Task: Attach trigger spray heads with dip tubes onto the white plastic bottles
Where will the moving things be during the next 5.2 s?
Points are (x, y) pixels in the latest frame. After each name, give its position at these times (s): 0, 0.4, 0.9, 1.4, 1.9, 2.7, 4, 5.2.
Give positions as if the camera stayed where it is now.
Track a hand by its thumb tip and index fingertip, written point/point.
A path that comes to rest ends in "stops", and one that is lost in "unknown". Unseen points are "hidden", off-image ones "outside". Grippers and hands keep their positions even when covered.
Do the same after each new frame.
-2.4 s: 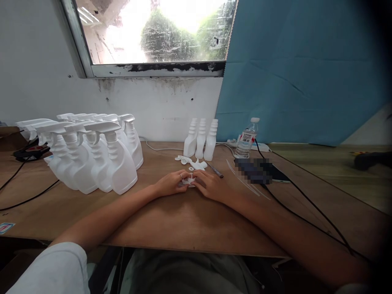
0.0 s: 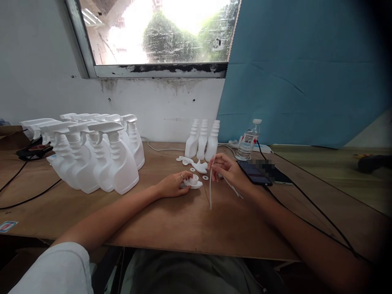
white trigger spray head: (194, 183) (194, 183) (194, 183) (194, 183) (193, 183) (212, 167) (218, 186) (252, 159)
white plastic bottle: (192, 141) (192, 141) (192, 141) (192, 141) (192, 141) (193, 140) (172, 145) (171, 148)
thin translucent dip tube: (211, 185) (232, 148) (229, 149) (199, 161) (198, 154) (217, 125) (195, 155) (209, 153)
left hand: (189, 188)/(192, 178) (190, 188)/(194, 177) (190, 188)/(194, 177) (190, 188)/(193, 180) (190, 188)/(190, 182) (192, 149)/(185, 143) (165, 154)/(164, 149) (163, 158)/(162, 154)
right hand: (212, 166)/(213, 162) (228, 151)/(232, 150) (214, 160)/(211, 159) (196, 173)/(196, 176) (195, 174)/(196, 179) (216, 169)/(210, 155) (212, 191)/(209, 174) (239, 162)/(233, 152)

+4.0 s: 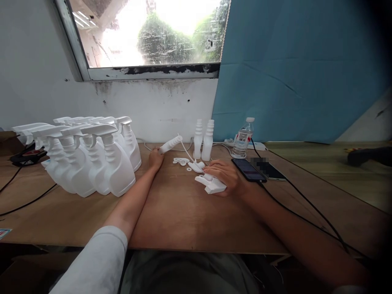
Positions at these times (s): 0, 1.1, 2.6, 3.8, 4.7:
white trigger spray head: (213, 185) (245, 157) (193, 125) (191, 129) (190, 129)
white plastic bottle: (168, 145) (167, 148) (188, 166) (186, 167) (185, 168)
thin translucent dip tube: (189, 155) (203, 152) hidden hidden hidden
left hand: (161, 154)/(160, 150) (160, 159)/(159, 155) (180, 179)/(175, 176) (188, 127)/(188, 127) (187, 128)/(186, 129)
right hand: (207, 190)/(204, 173) (232, 160)/(226, 150) (195, 133)/(192, 127) (186, 138)/(186, 136) (190, 138)/(186, 136)

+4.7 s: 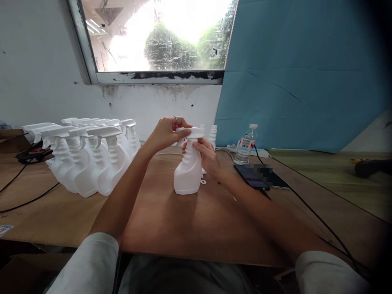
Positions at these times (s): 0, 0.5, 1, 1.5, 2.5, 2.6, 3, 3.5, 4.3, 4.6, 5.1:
white trigger spray head: (194, 134) (194, 134) (191, 132) (149, 126) (140, 125) stops
white trigger spray head: (183, 165) (183, 165) (183, 165) (183, 165) (183, 165) (183, 165) (186, 166) (183, 172) (192, 190) stops
white plastic bottle: (187, 172) (188, 172) (186, 169) (152, 161) (144, 158) stops
small white ring gasket: (203, 181) (203, 181) (203, 181) hidden hidden hidden (202, 181) (203, 178) (195, 184) (192, 182) hidden
left hand: (191, 132)/(189, 134) (191, 132)/(191, 133) (231, 225)/(221, 218) (201, 208)/(200, 204) (195, 189)/(192, 191) (190, 179)/(189, 179) (186, 172)/(189, 162) (180, 177)/(182, 174) (188, 191)/(189, 189) (185, 191)/(190, 183) (190, 192)/(192, 187)
right hand: (193, 142)/(189, 141) (188, 142)/(190, 139) (182, 143)/(186, 141) (142, 132)/(147, 133) (169, 154)/(168, 151) (184, 161)/(183, 162) (203, 182)/(201, 181) (204, 179)/(203, 182) (198, 188)/(194, 188) (196, 191)/(194, 187) (196, 189)/(192, 188)

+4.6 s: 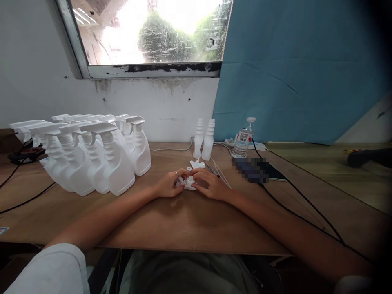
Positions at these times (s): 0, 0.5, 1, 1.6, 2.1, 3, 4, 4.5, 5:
thin translucent dip tube: (220, 174) (220, 174) (220, 174) (222, 176) (220, 176) (226, 180) (212, 151) (214, 151) (219, 160)
right hand: (194, 186)/(193, 182) (194, 184)/(190, 183) (192, 183)/(185, 180) (218, 169)/(222, 173) (215, 173)/(221, 179) (223, 179)/(232, 184) (205, 165)/(204, 163) (201, 172)/(199, 169) (201, 179)/(196, 182)

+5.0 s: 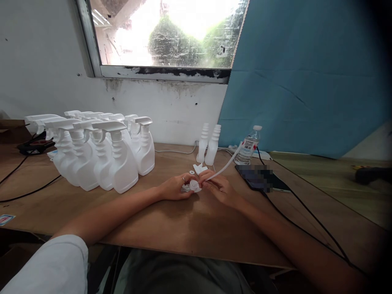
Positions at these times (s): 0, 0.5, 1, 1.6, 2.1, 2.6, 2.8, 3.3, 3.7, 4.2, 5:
white trigger spray head: (193, 187) (193, 186) (192, 185) (192, 186) (193, 186) (191, 185) (198, 184) (250, 144) (355, 63) (365, 61) (205, 127)
white plastic bottle: (203, 145) (203, 145) (203, 145) (203, 145) (203, 145) (203, 145) (203, 145) (204, 142) (189, 142) (184, 155) (195, 170)
thin translucent dip tube: (225, 166) (208, 159) (203, 159) (203, 156) (211, 152) (189, 147) (198, 142) (221, 127) (248, 110) (249, 112) hidden
left hand: (192, 194)/(196, 182) (192, 193)/(189, 183) (193, 191)/(187, 183) (193, 191)/(190, 180) (193, 191)/(189, 183) (194, 187)/(187, 177) (198, 177)/(192, 168) (208, 153)/(199, 144) (188, 153)/(185, 143) (178, 167)/(179, 154) (187, 180)/(191, 168)
right hand: (205, 183)/(200, 186) (198, 179)/(199, 185) (194, 176)/(194, 181) (196, 177)/(196, 181) (194, 178)/(196, 182) (198, 189)/(193, 173) (208, 180)/(195, 176) unknown

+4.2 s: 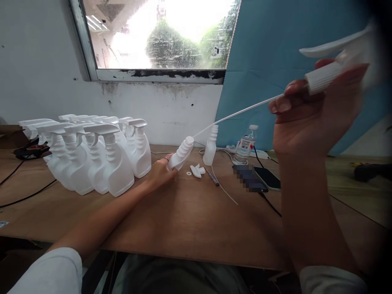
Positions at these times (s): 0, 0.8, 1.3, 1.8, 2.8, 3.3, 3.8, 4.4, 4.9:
white trigger spray head: (346, 59) (198, 128) (194, 132) stops
white plastic bottle: (180, 156) (190, 171) (190, 174) (191, 175) (190, 175) (190, 176) (190, 176) (189, 176) (195, 146)
left hand: (174, 169)/(175, 156) (182, 182)/(187, 169) (183, 161)/(186, 153) (195, 128)/(194, 127) (193, 129)/(191, 132) (193, 128)/(190, 133) (193, 129)/(190, 133) (194, 128)/(189, 134) (240, 185)/(233, 183)
right hand: (365, 66)/(318, 70) (197, 135)/(193, 135) (195, 137)/(191, 139) (194, 141)/(192, 140) (194, 141)/(190, 139) (195, 141)/(190, 144) (192, 142)/(189, 143) (193, 140)/(189, 144) (186, 147)/(185, 149)

